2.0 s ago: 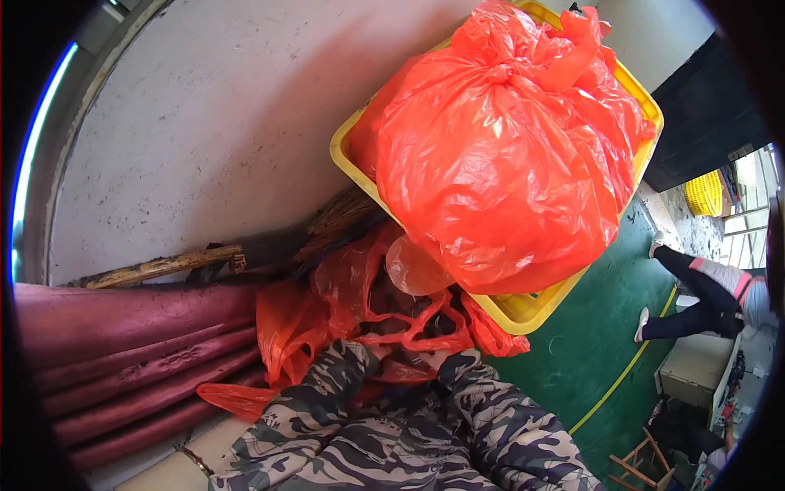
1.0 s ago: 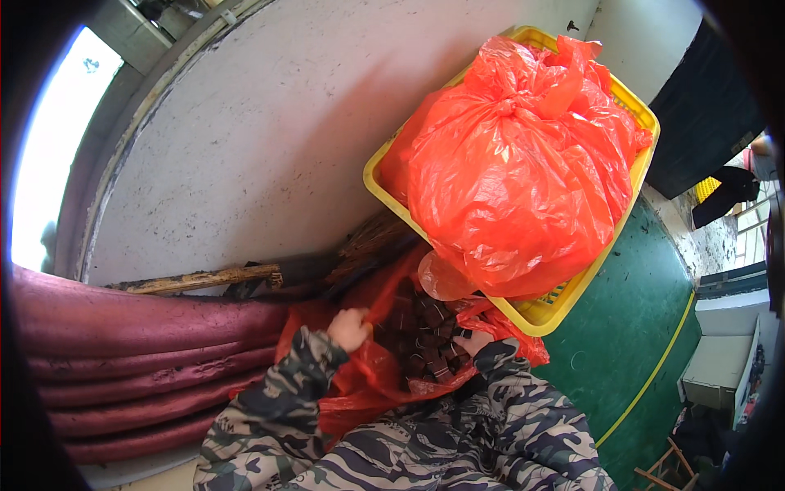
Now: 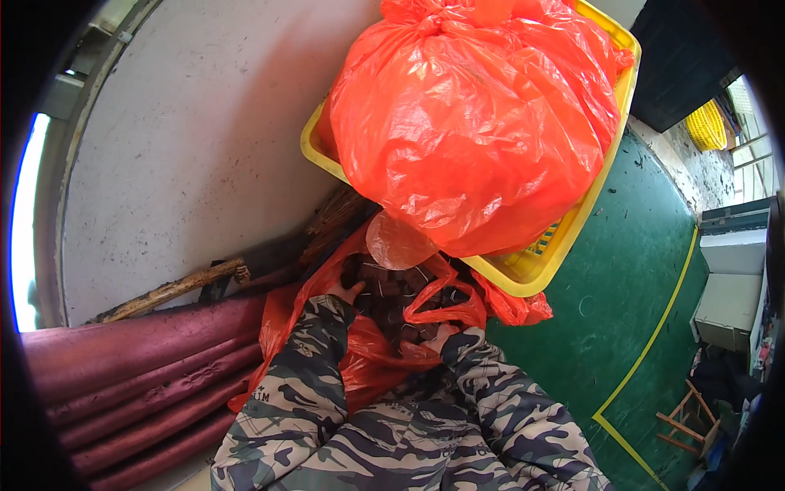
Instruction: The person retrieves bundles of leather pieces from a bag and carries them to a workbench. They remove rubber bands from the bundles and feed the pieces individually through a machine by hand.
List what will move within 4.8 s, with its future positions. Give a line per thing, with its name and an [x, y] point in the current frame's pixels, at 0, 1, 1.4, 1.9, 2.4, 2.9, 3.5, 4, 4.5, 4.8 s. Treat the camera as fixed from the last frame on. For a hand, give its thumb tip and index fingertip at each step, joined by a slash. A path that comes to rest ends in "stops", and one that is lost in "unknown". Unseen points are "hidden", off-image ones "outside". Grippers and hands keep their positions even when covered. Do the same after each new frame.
bunch of brown leather bundles: hidden [390, 338] [397, 342] [401, 355] [405, 348] [375, 343] [395, 410] [529, 417] [610, 452] [619, 471]
left hand: [360, 283]/[347, 264] [366, 337]/[356, 317] [399, 350]/[391, 333] [402, 341]/[400, 334] [402, 339]/[403, 328] [370, 348]/[369, 323] [396, 421]/[385, 387] [519, 436]/[531, 403] [603, 462]/[615, 449] [622, 476]/[625, 463]
right hand: [419, 346]/[434, 328] [402, 351]/[424, 325] [402, 330]/[419, 328] [410, 333]/[410, 335] [407, 331]/[407, 329] [379, 336]/[376, 328] [399, 409]/[406, 380] [530, 427]/[534, 405] [602, 457]/[602, 444] [615, 470]/[610, 461]

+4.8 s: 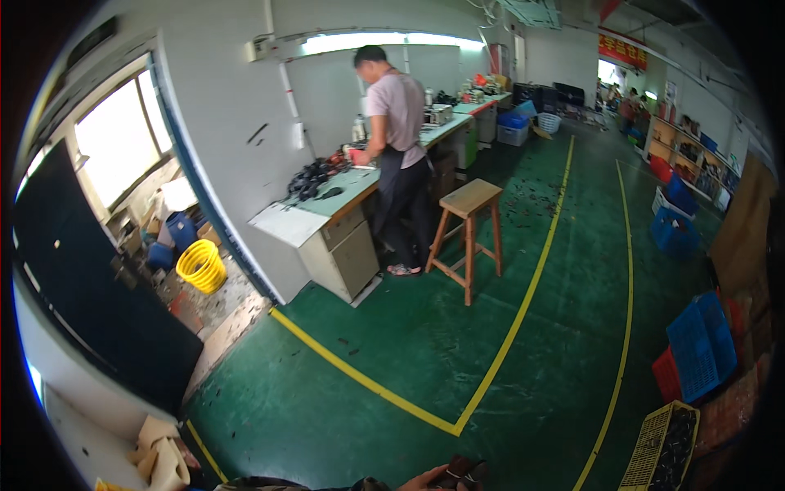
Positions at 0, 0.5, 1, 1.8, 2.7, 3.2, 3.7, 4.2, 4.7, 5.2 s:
bunch of brown leather bundles: [464, 474] [525, 326] [544, 234] [496, 163] [401, 147] [387, 144] stops
left hand: outside/[452, 467] [512, 342]/[512, 334] [537, 242]/[536, 239] [493, 170]/[486, 173] [398, 158]/[392, 159] [401, 157]/[397, 153] [411, 158]/[407, 155] [418, 155]/[415, 153] [422, 152]/[421, 152] [409, 163]/[409, 163]
right hand: [456, 487]/[459, 475] [508, 354]/[513, 354] [535, 262]/[536, 265] [492, 178]/[491, 184] [413, 144]/[411, 145] [409, 152]/[412, 151] [415, 159]/[418, 162] [418, 159]/[417, 163] [428, 151]/[425, 155] [426, 164]/[423, 162]

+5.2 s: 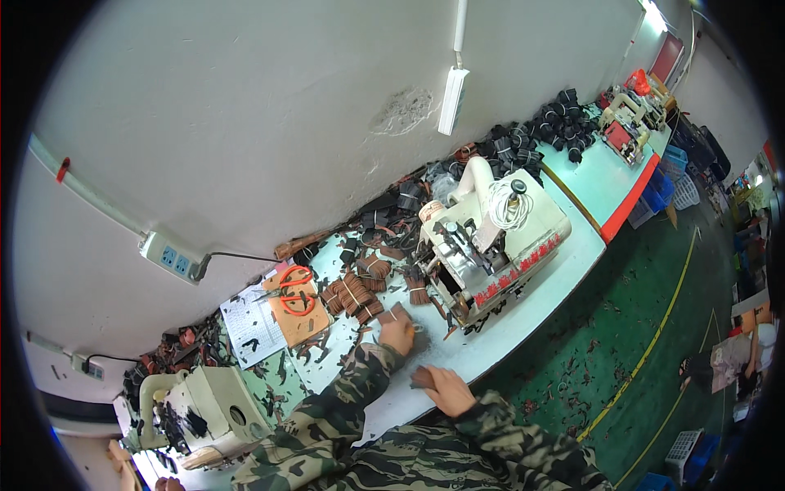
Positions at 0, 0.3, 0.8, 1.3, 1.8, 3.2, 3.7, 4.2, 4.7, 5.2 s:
brown leather bundle: [424, 378] [404, 336] [406, 334] [407, 329] stops
small stack of brown leather pieces: hidden hidden hidden [403, 359] [400, 362] [358, 341] [370, 368] [378, 363] [387, 358] [398, 365]
left hand: [407, 327]/[408, 324] [381, 319]/[379, 306] [399, 358]/[393, 340] [398, 356]/[391, 353] [394, 357]/[396, 356] [360, 336]/[358, 334] [366, 346]/[375, 359] [392, 346]/[395, 358] [398, 360]/[394, 362] [390, 345]/[410, 356]
right hand: [428, 392]/[429, 368] [413, 352]/[410, 322] [418, 356]/[421, 336] [405, 360]/[406, 346] [402, 365]/[402, 357] [409, 347]/[408, 334] [393, 350]/[390, 345] [392, 366]/[393, 359] [402, 361]/[397, 355] [398, 363]/[393, 352]

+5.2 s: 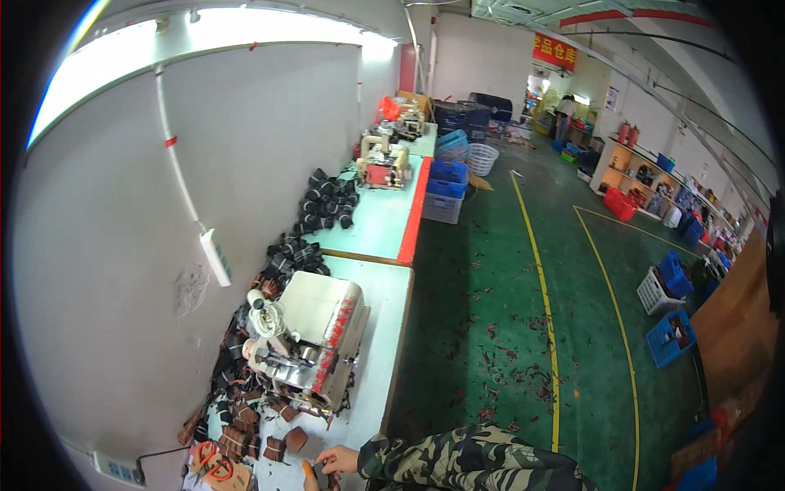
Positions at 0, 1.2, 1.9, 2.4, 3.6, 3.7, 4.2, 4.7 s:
small stack of brown leather pieces: [324, 473] [322, 475] [321, 466] [315, 463] [316, 450] [314, 439] [325, 385] [320, 393]
left hand: [303, 463]/[327, 461] [311, 466]/[319, 465] [314, 459]/[315, 455] [322, 463]/[295, 453] [313, 450]/[294, 447] [310, 438]/[302, 432] [334, 402]/[317, 401] [326, 404]/[312, 403]
right hand: [321, 471]/[313, 466] [330, 458]/[334, 455] [328, 464]/[324, 460] [327, 451]/[309, 435] [317, 452]/[307, 442] [317, 445]/[307, 435] [324, 393]/[310, 384] [329, 397]/[307, 377]

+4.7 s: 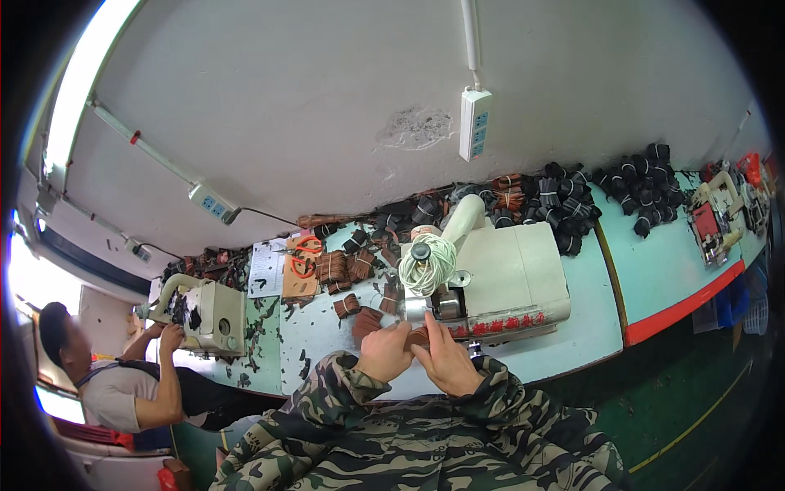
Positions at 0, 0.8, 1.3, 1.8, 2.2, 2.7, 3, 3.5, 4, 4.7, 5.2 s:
small stack of brown leather pieces: [418, 338] [426, 338] [440, 327] [464, 319] [461, 322] [461, 316] [458, 310] [458, 319] [452, 314] [461, 317] [462, 319]
left hand: [411, 347]/[405, 333] [412, 334]/[431, 332] [414, 312]/[419, 324] [405, 315]/[411, 324] [411, 328]/[414, 339] [414, 309]/[423, 315] stops
right hand: [415, 353]/[429, 317] [434, 340]/[434, 333] [449, 323]/[454, 324] [469, 322]/[468, 314] [466, 328]/[463, 320] [465, 319]/[463, 309] [460, 318]/[458, 310] [462, 321]/[459, 309] [456, 319]/[456, 305] [463, 319]/[463, 306] [465, 322]/[464, 309]

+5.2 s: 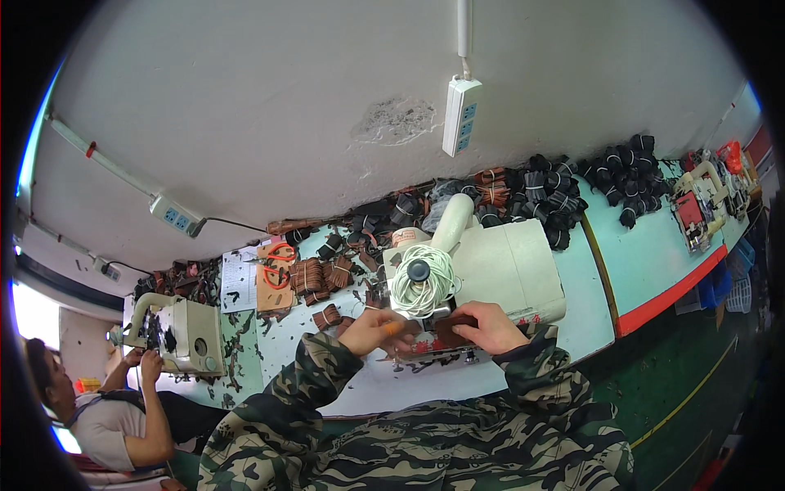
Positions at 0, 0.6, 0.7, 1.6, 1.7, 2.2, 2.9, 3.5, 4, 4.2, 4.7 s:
small stack of brown leather pieces: [453, 327] [479, 292] [483, 296] [483, 326] [486, 330] [449, 344] [417, 346] [396, 336] [398, 337] stops
left hand: [399, 320]/[407, 329] [443, 356]/[448, 327] [458, 336]/[462, 300] [485, 304]/[486, 301] [482, 326]/[479, 320] [446, 349]/[454, 339] [402, 327]/[422, 339] [389, 317]/[401, 326] [392, 321]/[403, 330] [402, 318]/[412, 328] [401, 321]/[409, 331]
right hand: [456, 329]/[454, 316] [481, 310]/[485, 291] [488, 312]/[494, 296] [484, 332]/[493, 311] [477, 343]/[484, 320] [454, 342]/[456, 329] [427, 339]/[430, 336] [448, 323]/[452, 316] [450, 326]/[450, 317] [441, 325]/[443, 315] [442, 323]/[444, 315]

